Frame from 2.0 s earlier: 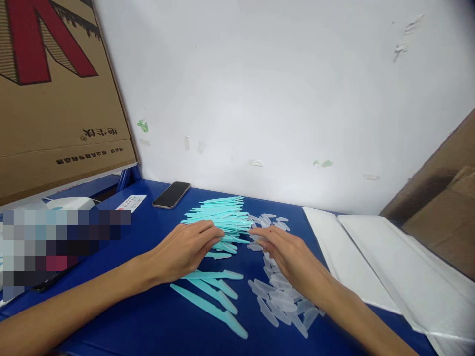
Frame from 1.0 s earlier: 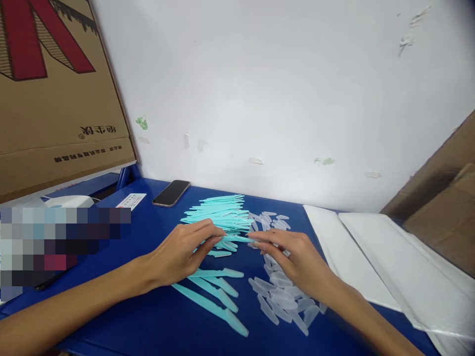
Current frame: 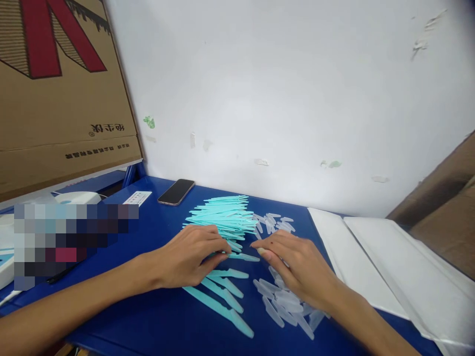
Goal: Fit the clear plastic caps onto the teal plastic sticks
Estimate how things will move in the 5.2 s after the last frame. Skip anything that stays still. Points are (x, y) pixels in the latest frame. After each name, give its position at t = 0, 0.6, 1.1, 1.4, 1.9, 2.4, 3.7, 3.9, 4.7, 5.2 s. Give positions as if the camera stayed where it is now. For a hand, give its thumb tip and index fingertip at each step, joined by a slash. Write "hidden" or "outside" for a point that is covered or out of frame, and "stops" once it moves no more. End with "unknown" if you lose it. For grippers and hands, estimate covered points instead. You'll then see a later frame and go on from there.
teal plastic stick: (228, 255) (219, 263) stops
clear plastic cap: (252, 259) (240, 261) stops
teal plastic stick: hidden hidden hidden (223, 245) (230, 241) (232, 242) (234, 245) (234, 246) (229, 247) (220, 258)
clear plastic cap: hidden hidden hidden hidden (260, 274) (263, 242) (255, 247) (249, 251) (245, 250) (237, 258)
left hand: (227, 257)/(231, 259) (215, 254)/(215, 255) (215, 252)/(217, 255) (219, 246)/(220, 249) (223, 241)/(231, 241) (223, 246)/(235, 243) (226, 249)/(241, 241) (229, 254)/(244, 239) (229, 251)/(234, 251) (224, 258)/(226, 261)
right hand: (264, 251)/(251, 250) (267, 250)/(261, 254) (265, 274)/(266, 277) (271, 289)/(270, 284) (263, 271)/(266, 274) (266, 242)/(261, 244) (261, 250)/(252, 248) (255, 257)/(245, 251) (271, 243)/(259, 241) (272, 240)/(263, 242)

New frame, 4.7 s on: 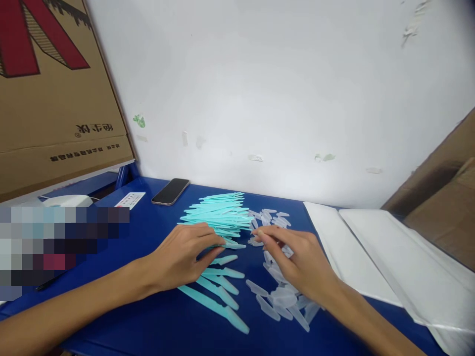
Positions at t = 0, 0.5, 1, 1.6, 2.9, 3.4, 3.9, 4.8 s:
teal plastic stick: (222, 244) (214, 255) stops
clear plastic cap: (238, 246) (231, 255) stops
teal plastic stick: hidden hidden hidden (216, 237) (222, 233) (224, 234) (226, 234) (228, 234)
clear plastic cap: hidden hidden hidden (266, 246) (258, 233) (257, 233) stops
left hand: (222, 249)/(227, 249) (218, 256)/(220, 259) (212, 236)/(215, 237) (210, 238)/(213, 241) (218, 234)/(222, 234) (214, 236)/(226, 234) (217, 238)/(228, 236) (218, 237)/(231, 228)
right hand: (264, 238)/(253, 237) (265, 235)/(257, 238) (266, 247)/(269, 244) (270, 245)/(266, 249) (266, 239)/(256, 221) (264, 240)/(258, 236) (263, 239)/(254, 221) (265, 237)/(257, 233)

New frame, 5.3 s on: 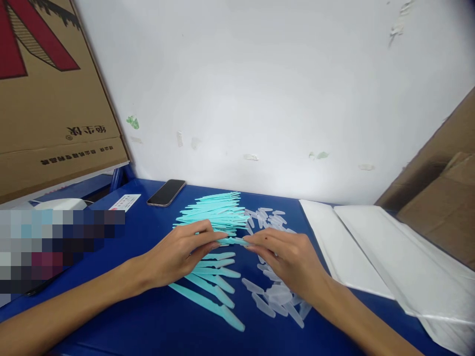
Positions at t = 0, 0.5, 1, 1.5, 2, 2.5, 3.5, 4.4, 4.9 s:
teal plastic stick: (223, 240) (224, 247) (217, 242) (214, 250) (213, 254) (213, 254) (213, 254) (213, 254) hidden
clear plastic cap: (242, 242) (236, 250) (238, 246) (232, 250) (233, 251) (233, 251) (233, 251) (233, 251) hidden
teal plastic stick: hidden hidden hidden hidden hidden (211, 236) (221, 236) (223, 239) (224, 251)
clear plastic cap: hidden hidden hidden hidden hidden (249, 247) (250, 247) (245, 242) (234, 252)
left hand: (214, 244)/(231, 235) (213, 250)/(232, 245) (215, 245)/(217, 245) (211, 250)/(215, 253) (209, 231)/(214, 229) (206, 232)/(207, 233) (213, 238)/(222, 231) (213, 241)/(226, 234) (217, 253)/(233, 247)
right hand: (251, 246)/(243, 241) (247, 254)/(236, 250) (256, 240)/(248, 234) (255, 244)/(247, 237) (257, 241)/(249, 236) (257, 246)/(252, 244) (260, 244)/(255, 244) (249, 243)/(247, 241) (243, 255)/(237, 251)

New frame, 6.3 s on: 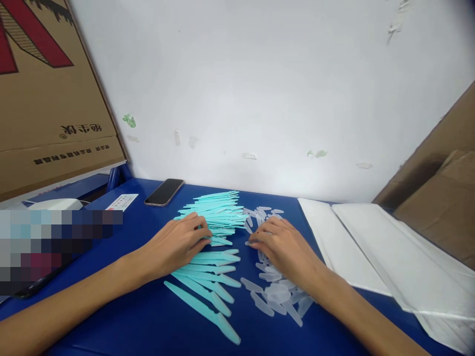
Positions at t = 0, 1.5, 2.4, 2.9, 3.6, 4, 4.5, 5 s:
teal plastic stick: (211, 238) (221, 232) (222, 237) (221, 238) (219, 254) (213, 243) (214, 249) (214, 249)
clear plastic cap: (249, 243) (246, 229) (244, 236) (239, 237) (225, 255) (232, 242) (233, 247) (233, 247)
left hand: (209, 239)/(210, 240) (211, 234)/(221, 229) (213, 242)/(227, 232) (212, 241)/(225, 234) (214, 256)/(231, 245) (212, 241)/(216, 245) (208, 239)/(214, 244) (203, 239)/(199, 245)
right hand: (253, 243)/(250, 243) (254, 237)/(246, 231) (248, 243)/(241, 236) (250, 241)/(240, 237) (238, 260)/(231, 251) (263, 225)/(257, 216) (266, 236)/(266, 237) (264, 234)/(263, 236)

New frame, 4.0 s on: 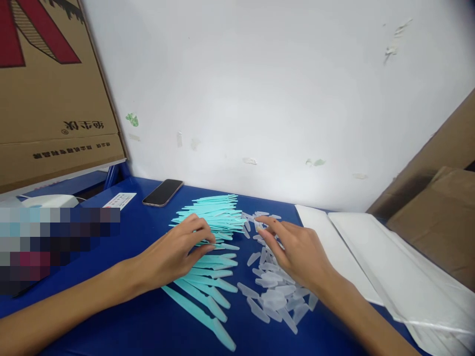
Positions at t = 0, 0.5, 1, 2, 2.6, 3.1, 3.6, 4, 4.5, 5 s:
teal plastic stick: hidden hidden (206, 244) (220, 238) (221, 239) (221, 240) (221, 240) (222, 248) (219, 245) (215, 249)
clear plastic cap: hidden hidden (259, 239) (244, 237) (245, 238) (245, 239) (244, 243) (234, 249) stops
left hand: (211, 244)/(214, 248) (207, 242)/(212, 247) (201, 242)/(197, 248) (211, 243)/(219, 240) (210, 243)/(219, 240) (211, 243)/(221, 241) (211, 242)/(222, 237) (215, 250)/(226, 251) (213, 244)/(218, 247) (210, 246)/(216, 248)
right hand: (263, 231)/(256, 222) (264, 241)/(264, 243) (262, 240)/(261, 242) (254, 243)/(242, 235) (252, 243)/(242, 236) (254, 243)/(242, 237) (255, 242)/(241, 241) (245, 252)/(229, 245) (244, 254)/(234, 244) (267, 232)/(255, 226)

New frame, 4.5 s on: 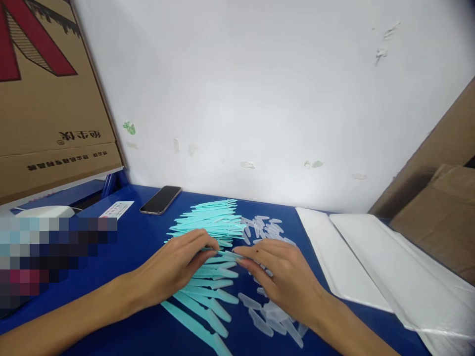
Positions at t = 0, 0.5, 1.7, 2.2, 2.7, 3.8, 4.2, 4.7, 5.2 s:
teal plastic stick: hidden hidden (210, 243) (211, 243) (213, 242) (215, 243) (218, 246) (219, 248) (223, 254)
clear plastic cap: hidden hidden (258, 249) (256, 241) (248, 266) (242, 263) stops
clear plastic cap: hidden hidden hidden hidden hidden (253, 239) (251, 238) (246, 246) (244, 254)
left hand: (212, 253)/(217, 255) (209, 255)/(215, 257) (208, 242)/(209, 239) (208, 243)/(211, 240) (208, 245)/(213, 241) (208, 244)/(217, 240) (210, 247)/(220, 243) (210, 252)/(223, 244) (207, 259)/(225, 248)
right hand: (243, 262)/(234, 252) (267, 238)/(255, 232) (259, 246)/(259, 248) (274, 242)/(254, 242) (263, 239)/(252, 236) (258, 243)/(247, 225) (256, 234)/(258, 234) (249, 244)/(254, 248) (242, 257)/(250, 262)

